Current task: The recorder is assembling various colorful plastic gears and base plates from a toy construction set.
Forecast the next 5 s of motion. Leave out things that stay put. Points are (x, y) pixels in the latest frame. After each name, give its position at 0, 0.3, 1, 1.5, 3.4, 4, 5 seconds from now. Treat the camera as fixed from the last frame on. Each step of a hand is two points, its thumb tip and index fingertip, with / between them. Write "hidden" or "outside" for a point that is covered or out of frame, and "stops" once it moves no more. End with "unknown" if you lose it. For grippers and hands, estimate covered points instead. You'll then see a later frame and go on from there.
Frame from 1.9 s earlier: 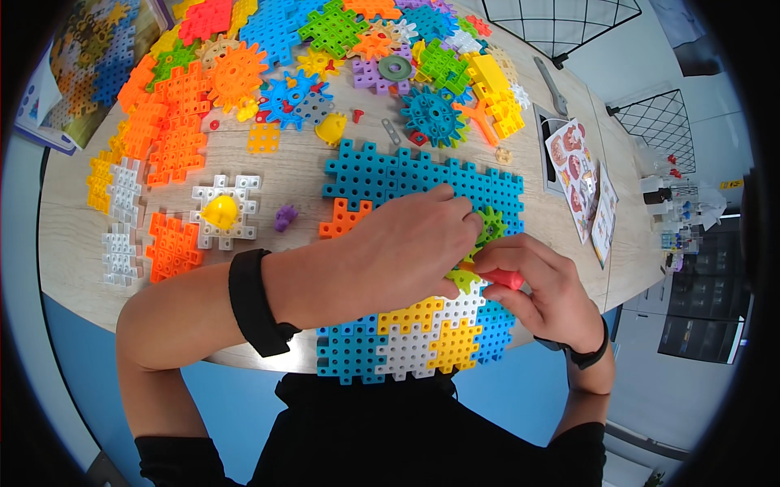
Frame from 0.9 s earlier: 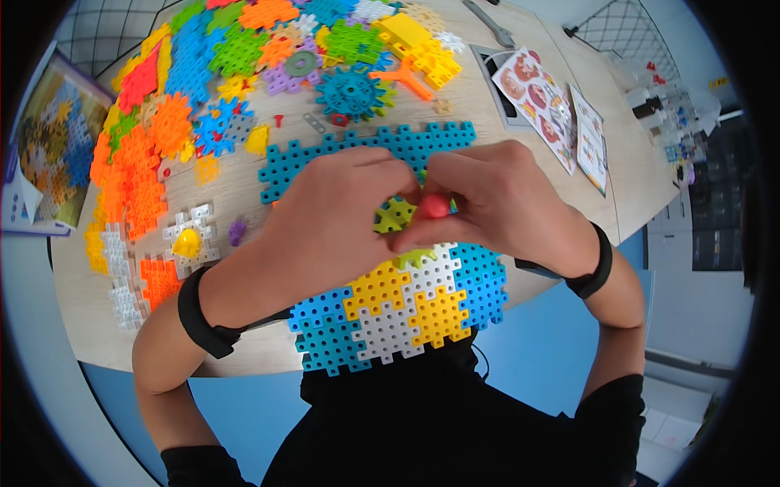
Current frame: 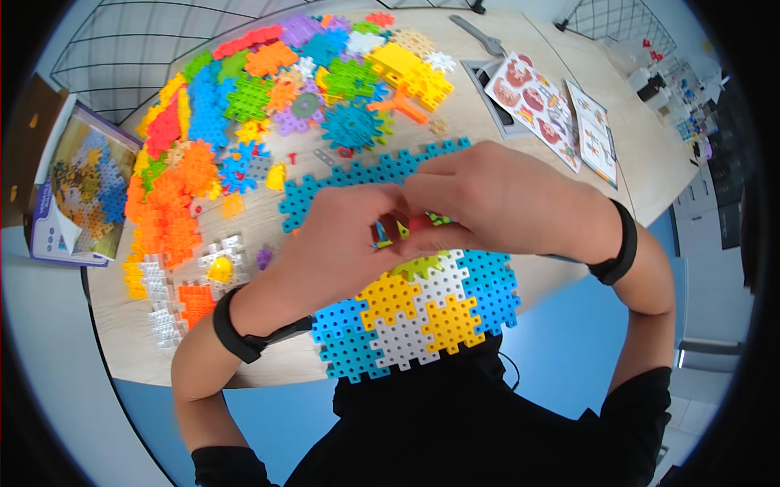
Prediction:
toy screwdriver with red handle: (417, 224) (428, 230) (429, 228) (425, 237) (457, 136) (487, 151) (471, 169)
left hand: (429, 247)/(413, 226) (432, 248)/(417, 228) (441, 251)/(419, 239) (434, 253)/(409, 245) (414, 308)/(387, 204) (417, 310)/(383, 209) (336, 120)/(321, 110)
right hand: (419, 252)/(422, 216) (436, 239)/(438, 217) (432, 243)/(446, 215) (429, 247)/(449, 220) (473, 145)/(466, 139) (514, 129)/(506, 161) (492, 136)/(480, 176)

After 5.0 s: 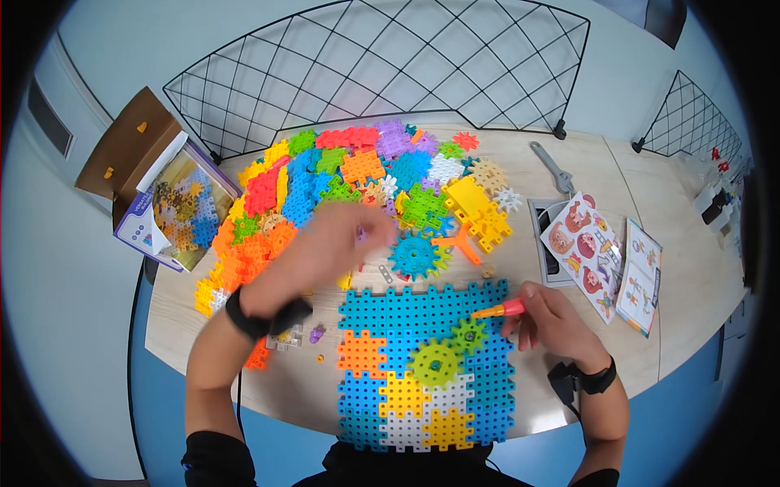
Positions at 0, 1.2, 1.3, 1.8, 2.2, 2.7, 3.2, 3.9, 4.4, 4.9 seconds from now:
toy screwdriver with red handle: (502, 309) (497, 293) (497, 294) (506, 302) (509, 308) (518, 308) (516, 306) (506, 304) (493, 295) (493, 291)
small white gear: (386, 186) (372, 170) (388, 297) (393, 343) (396, 345) (401, 347) (401, 345) stops
left hand: (396, 249)/(388, 232) (359, 169)/(365, 161) (377, 280)/(383, 280) (388, 332)/(390, 311) (387, 366)/(391, 332) (385, 367)/(398, 334) (386, 366)/(398, 330) (367, 345)/(368, 310) (316, 240)/(316, 233) (359, 265)/(357, 259)
right hand: (526, 284)/(510, 315) (518, 274)/(506, 298) (520, 273)/(509, 299) (528, 278)/(516, 307) (532, 280)/(517, 312) (538, 276)/(523, 309) (535, 279)/(527, 306) (527, 280)/(517, 306) (515, 275)/(504, 298) (514, 272)/(502, 294)

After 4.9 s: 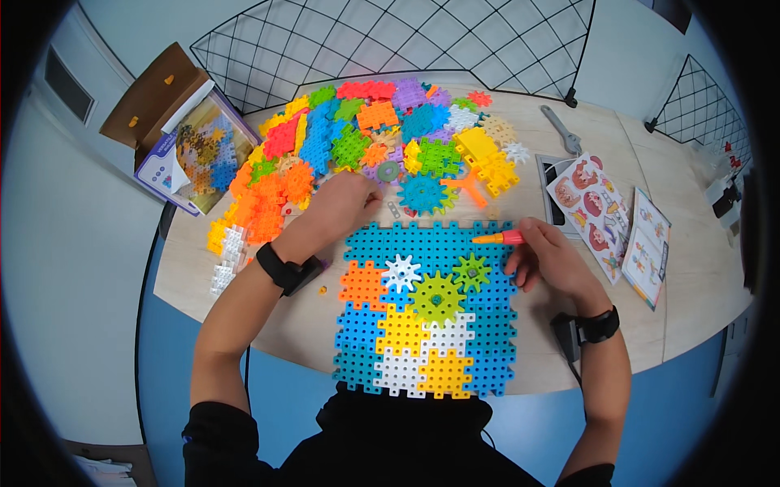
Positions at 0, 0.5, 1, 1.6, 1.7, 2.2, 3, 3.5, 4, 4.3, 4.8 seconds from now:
toy screwdriver with red handle: (501, 237) (501, 241) (500, 243) (501, 244) (503, 246) (505, 244) (505, 244) (506, 248) (467, 263) (429, 266) (427, 275)
left hand: (373, 206)/(372, 201) (391, 289)/(391, 283) (391, 285)/(396, 279) (387, 288)/(391, 283) (387, 290)/(393, 284) (390, 284)/(399, 279) (380, 281)/(394, 278) (388, 285)/(398, 281) (396, 282)/(400, 277) (401, 280)/(403, 273) (399, 288)/(403, 277)
right hand: (522, 219)/(510, 243) (524, 220)/(513, 248) (523, 220)/(516, 253) (524, 221)/(519, 252) (525, 222)/(521, 253) (530, 217)/(519, 248) (527, 217)/(513, 247) (530, 221)/(521, 253) (475, 255)/(488, 255) (431, 278)/(444, 261) (431, 288)/(444, 278)

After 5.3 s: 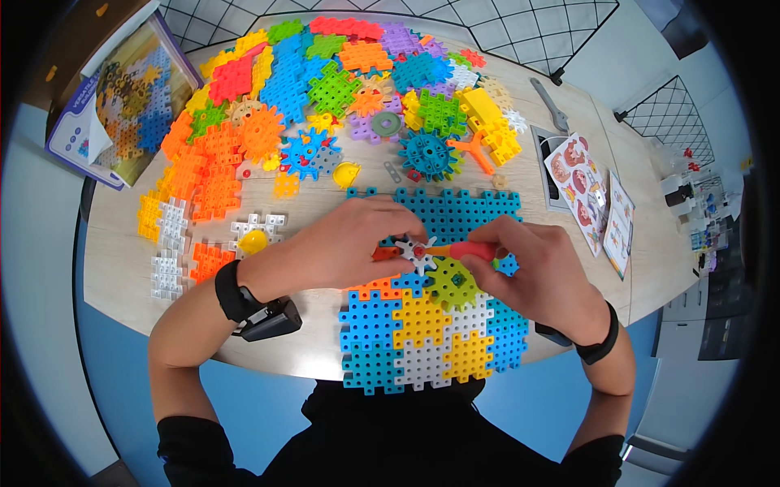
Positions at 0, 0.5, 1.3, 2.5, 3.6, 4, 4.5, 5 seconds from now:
toy screwdriver with red handle: (461, 251) (449, 245) (435, 236) hidden (426, 236) (434, 235) (432, 234) (527, 180)
left hand: (412, 269)/(418, 243) (413, 269)/(418, 241) (431, 257)/(426, 236) (427, 252)/(419, 241) (434, 253)/(421, 241) (442, 251)/(420, 244) (442, 251)/(426, 238) (398, 289)/(394, 248)
right hand: (466, 265)/(482, 249) (455, 259)/(464, 239) (434, 252)/(430, 217) (432, 246)/(452, 224) (447, 245)/(443, 227) (456, 243)/(454, 231) (449, 241)/(456, 229) (548, 178)/(540, 189)

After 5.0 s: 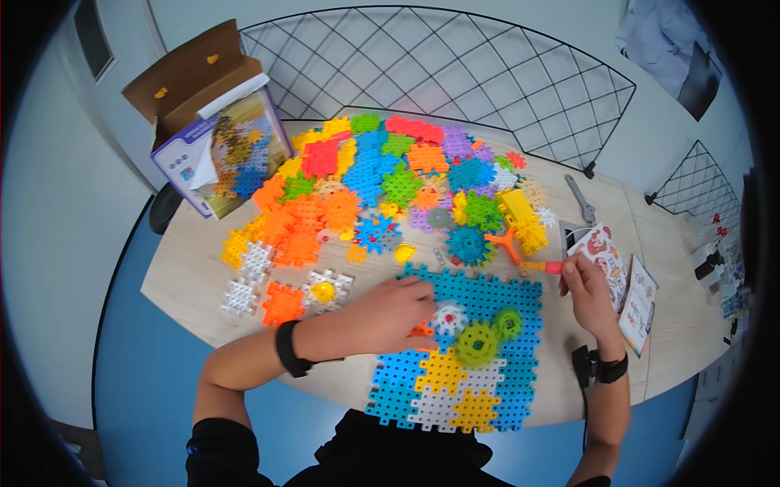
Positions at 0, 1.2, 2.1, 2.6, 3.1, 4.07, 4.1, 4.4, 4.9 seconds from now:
toy screwdriver with red handle: (545, 267) (529, 263) (529, 263) (529, 263) (529, 263) (529, 263) (529, 263) (529, 263) (547, 270)
small red connector piece: hidden hidden hidden (446, 252) (446, 252) (437, 285) (435, 296) (410, 299) (371, 283)
left hand: (427, 347)/(429, 315) (412, 349)/(444, 305) (421, 347)/(432, 313) (412, 352)/(430, 316) (416, 351)/(431, 320) (425, 300)/(422, 289) (427, 306)/(423, 294) (411, 308)/(405, 297) (373, 291)/(365, 287)
right hand: (562, 265)/(557, 275) (537, 353)/(542, 338) (550, 335)/(550, 338) (541, 326)/(550, 338) (478, 267)/(473, 254) (449, 278)/(444, 285) (446, 292)/(442, 298) (451, 331)/(442, 321) (543, 287)/(558, 292)

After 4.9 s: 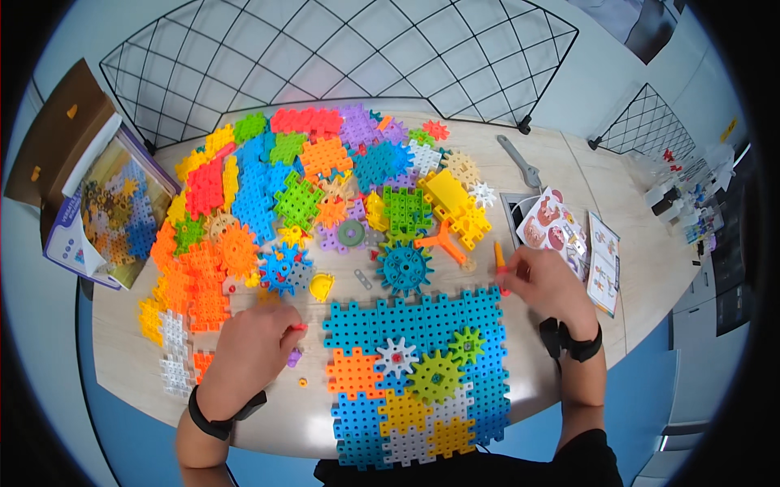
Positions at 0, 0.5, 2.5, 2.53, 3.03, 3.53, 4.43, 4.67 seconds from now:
teal square plate: (378, 166) (378, 166) (371, 214) stops
orange square plate: (325, 158) (325, 158) (325, 158) (325, 158) (317, 161) (335, 167) (335, 181) (335, 185)
right hand: (497, 278)/(515, 278) (490, 287)/(503, 282) (412, 231)/(399, 213) (409, 230)/(397, 213) (338, 175)/(313, 160) (357, 189)/(354, 184) (325, 185)/(326, 177) (323, 182)/(321, 175)

